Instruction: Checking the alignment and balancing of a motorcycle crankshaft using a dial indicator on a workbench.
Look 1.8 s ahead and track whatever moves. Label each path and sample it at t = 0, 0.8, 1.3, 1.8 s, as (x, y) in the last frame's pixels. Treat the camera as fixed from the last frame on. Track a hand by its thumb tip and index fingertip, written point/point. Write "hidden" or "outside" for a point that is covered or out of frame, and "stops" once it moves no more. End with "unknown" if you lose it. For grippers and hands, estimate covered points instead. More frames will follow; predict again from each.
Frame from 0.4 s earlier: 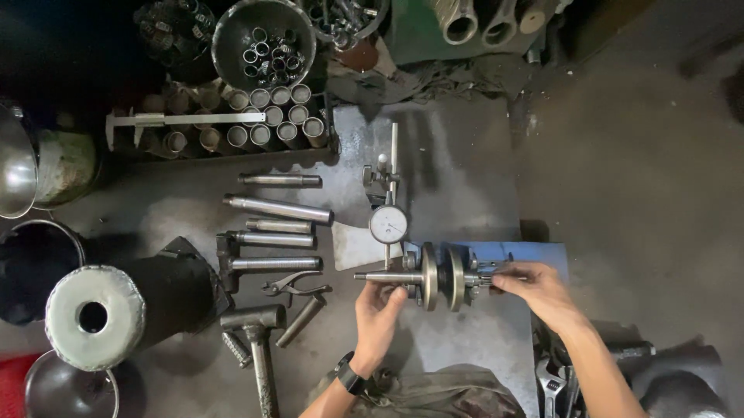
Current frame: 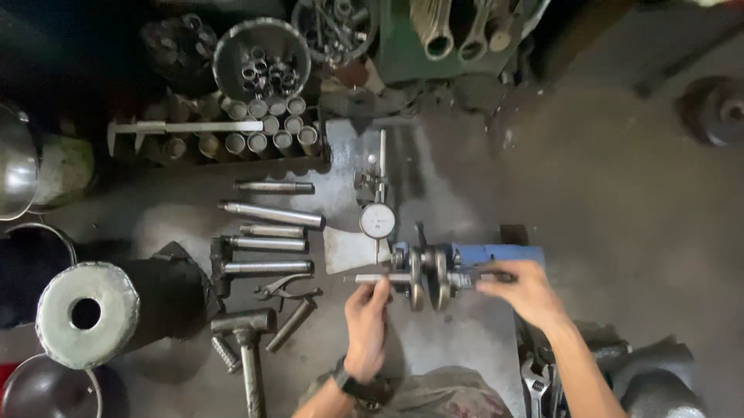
steel motorcycle crankshaft: (428, 278) (316, 347) (252, 286) (12, 415)
left hand: (383, 281)/(392, 289) outside/(284, 378) (237, 362)/(220, 337) (39, 398)/(21, 379)
right hand: (484, 290)/(484, 277) (373, 279)/(390, 268) (282, 269)/(285, 254) outside

